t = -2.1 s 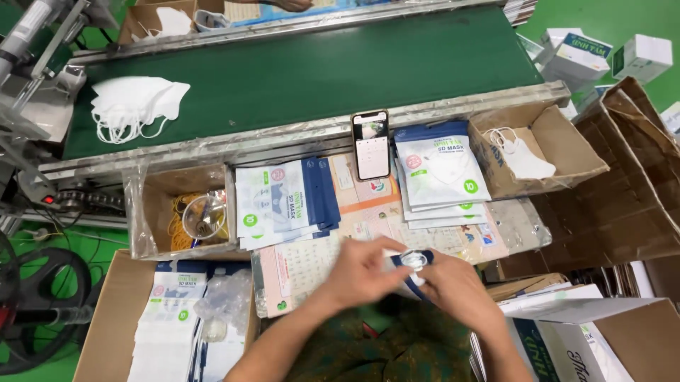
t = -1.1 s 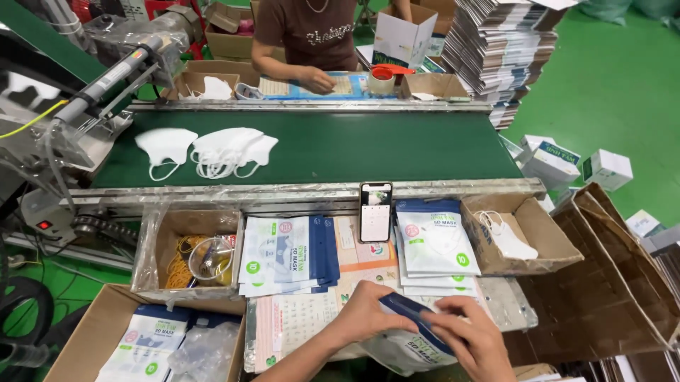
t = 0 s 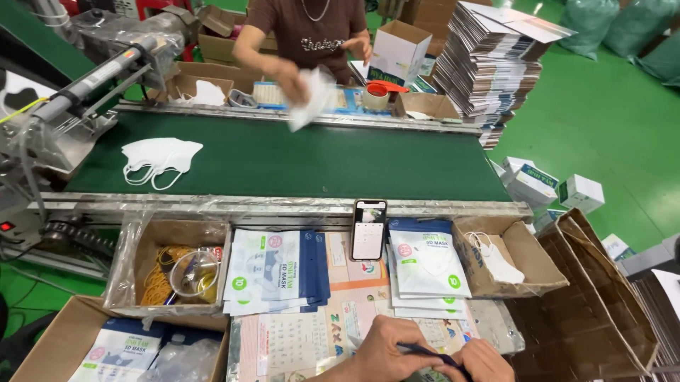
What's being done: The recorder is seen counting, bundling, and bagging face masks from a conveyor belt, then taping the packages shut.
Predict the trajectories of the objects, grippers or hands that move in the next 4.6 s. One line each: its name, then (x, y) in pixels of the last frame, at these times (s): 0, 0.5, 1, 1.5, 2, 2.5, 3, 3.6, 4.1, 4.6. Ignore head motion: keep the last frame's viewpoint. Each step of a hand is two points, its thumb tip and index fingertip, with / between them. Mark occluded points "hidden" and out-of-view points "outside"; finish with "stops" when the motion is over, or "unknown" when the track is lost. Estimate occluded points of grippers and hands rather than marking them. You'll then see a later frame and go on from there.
white and blue mask pouch: (425, 366) (419, 367) (417, 366) (427, 346) (427, 260) (419, 262) hidden hidden hidden hidden
stack of filled mask pouches: (427, 265) (427, 265) (427, 265) (427, 265) (427, 265) (424, 287) (457, 302) (480, 339) outside outside
left hand: (436, 364)/(429, 355) (431, 370)/(429, 363) (431, 368)/(423, 363) (420, 336)/(417, 329) (391, 239)/(393, 234) (410, 265)/(407, 269) (416, 330)/(404, 264) (467, 371)/(448, 276) outside/(600, 376) outside
right hand: (437, 364)/(458, 362) (446, 365)/(453, 363) (460, 364)/(460, 363) (458, 350)/(473, 344) (442, 274)/(471, 242) (427, 274)/(462, 265) (443, 333)/(489, 283) (462, 358)/(482, 333) outside outside

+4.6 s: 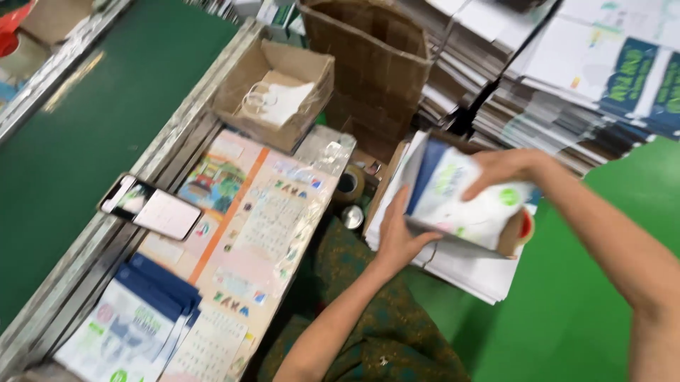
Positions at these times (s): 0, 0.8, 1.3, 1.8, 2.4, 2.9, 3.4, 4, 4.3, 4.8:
printed white and teal carton: (462, 221) (451, 197) (448, 202) (448, 209) (443, 223) (437, 224) (433, 222) (439, 212) (432, 209) (439, 208)
orange tape dispenser: (525, 227) (525, 227) (525, 227) (512, 213) (499, 210) (466, 212) (454, 214) (447, 211) (444, 205) (510, 282)
left hand: (442, 234)/(407, 180) (440, 245)/(433, 211) (436, 204)/(398, 164) (428, 190)/(404, 167) (451, 186)/(453, 167) (444, 149)/(436, 175) (442, 158)/(432, 162) (421, 170)/(404, 165) (403, 171)/(401, 166) (409, 179)/(410, 171)
right hand: (464, 201)/(453, 186) (440, 202)/(439, 208) (455, 222)/(460, 194) (482, 232)/(497, 219) (548, 233)/(536, 221) (509, 223)/(497, 216) (507, 223)/(493, 219) (489, 213)/(482, 211) (482, 207)/(475, 207) (534, 300)/(526, 288)

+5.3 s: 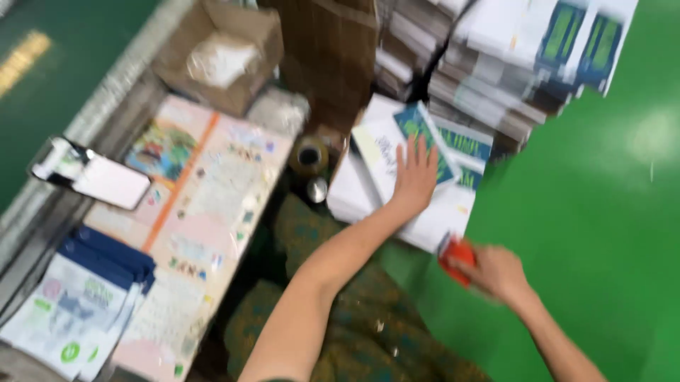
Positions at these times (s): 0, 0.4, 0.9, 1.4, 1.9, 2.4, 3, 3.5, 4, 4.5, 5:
printed white and teal carton: (404, 157) (355, 143) hidden hidden hidden hidden hidden hidden hidden hidden hidden
orange tape dispenser: (458, 260) (447, 229) (462, 192) (546, 212) (466, 132) (484, 104) (484, 104) (484, 104) (484, 104) (474, 146) (522, 79)
printed white and teal carton: (452, 202) (452, 202) (452, 202) (419, 151) (402, 80) (427, 117) (426, 85) (416, 123) (418, 113) (417, 123) (418, 126)
left hand: (425, 176)/(430, 145) (369, 184)/(381, 142) outside (384, 193)/(408, 173) (389, 72)/(380, 69) (421, 134)/(413, 116) (384, 39)/(379, 40) (407, 161)/(402, 105) (413, 121)/(354, 49) (397, 98)/(364, 62) (393, 99)/(369, 65)
right hand: (454, 258)/(468, 248) (453, 226)/(461, 204) (463, 222)/(475, 199) (523, 234)/(539, 232) (432, 170)/(452, 149) (459, 48)/(483, 29) (482, 121)/(494, 61) (428, 128)/(427, 121) (469, 90)/(472, 80) (444, 170)/(450, 151) (558, 117)/(550, 104)

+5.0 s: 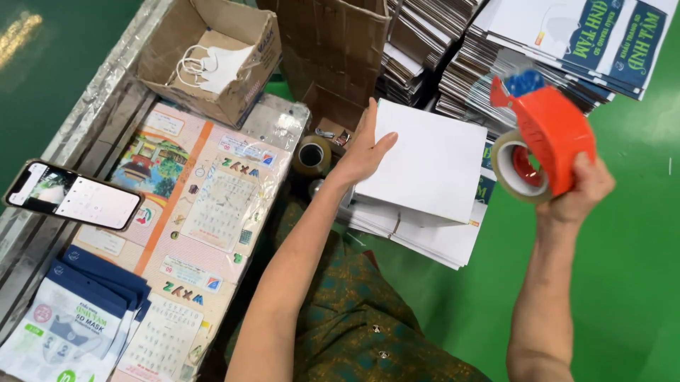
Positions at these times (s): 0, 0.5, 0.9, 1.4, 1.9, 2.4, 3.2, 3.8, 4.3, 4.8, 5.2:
orange tape dispenser: (540, 138) (433, 136) (427, 132) (430, 132) (435, 135) (582, 194) (485, 183) (485, 183) (485, 183) hidden hidden
printed white and teal carton: (423, 161) (423, 177) (422, 177) (422, 176) (426, 180) (433, 157) (435, 143) (460, 135) (410, 147) (409, 186) (409, 186)
left hand: (396, 133)/(369, 97) (363, 119)/(371, 120) (356, 126)/(366, 128) (372, 143)/(356, 123) (374, 159)/(336, 123) (378, 158)/(363, 115) (381, 109)/(390, 112) (348, 103)/(376, 79) (310, 123)/(311, 108) outside outside
right hand: (575, 153)/(565, 137) (465, 120)/(452, 117) (445, 118)/(438, 121) (441, 118)/(433, 116) (455, 120)/(450, 122) (572, 182)/(576, 179) (530, 135)/(514, 123) (481, 172)/(484, 141) (414, 198)/(438, 177) unknown

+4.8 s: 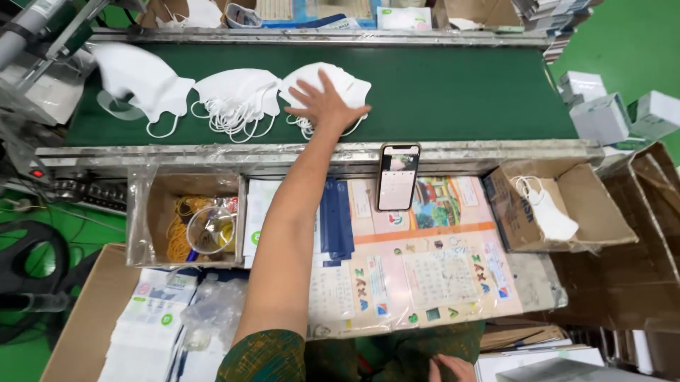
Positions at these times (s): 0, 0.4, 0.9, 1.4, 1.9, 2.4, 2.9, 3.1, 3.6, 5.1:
bundle of white face masks: (324, 95) (357, 101) (411, 320) (451, 285) (408, 299) (401, 330) (409, 265) (406, 265) (392, 264) hidden
white and blue mask pouch: (317, 221) (317, 221) (317, 221) (317, 221) (317, 221) (317, 221) (279, 221) (280, 215) (350, 244) (427, 337)
left hand: (375, 107)/(328, 62) (348, 109)/(347, 98) (362, 281)/(370, 260) (399, 311)/(416, 274) (401, 321)/(393, 280) (394, 339)/(401, 320) (321, 208)/(310, 205) (314, 203)/(312, 205) (381, 256)/(368, 214) (434, 341)/(440, 331)

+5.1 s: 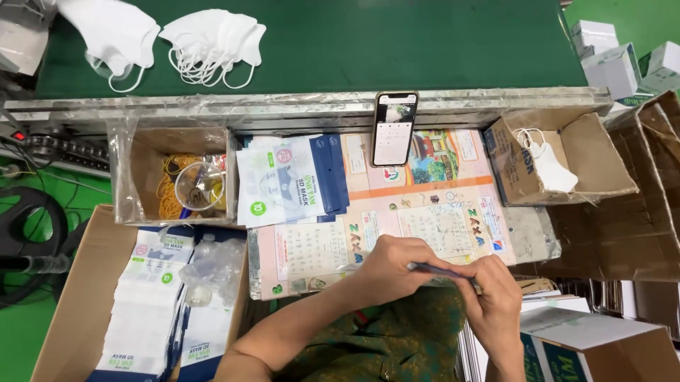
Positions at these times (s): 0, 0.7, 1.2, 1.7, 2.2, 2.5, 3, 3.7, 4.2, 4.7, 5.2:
white and blue mask pouch: (438, 273) (449, 179) (444, 167) (454, 185) stops
bundle of white face masks: (212, 42) (212, 42) (211, 20) (395, 197) (532, 247) (432, 239) (387, 258) (400, 238) (427, 247) (415, 233) (429, 271)
white and blue mask pouch: (285, 180) (285, 180) (285, 180) (285, 180) (285, 180) (285, 180) (285, 180) (285, 180) (282, 185) (378, 242) (421, 275)
left hand: (445, 276)/(452, 267) (396, 135)/(389, 95) (242, 40)/(210, 6) (376, 197)/(379, 183) (389, 258)/(392, 247) (414, 276)/(405, 243) (382, 273)/(374, 235) (380, 232)/(377, 214) (319, 170)/(312, 163) (369, 225)/(371, 213) (418, 278)/(427, 246)
right hand: (452, 274)/(458, 268) (446, 205)/(488, 173) (464, 193)/(476, 177) (434, 202)/(441, 157) (530, 256)/(545, 244) (430, 259)/(456, 237) (394, 268)/(400, 233) (387, 260)/(395, 232) (408, 260)/(419, 237) (395, 241)/(406, 223) (430, 277)/(423, 268)

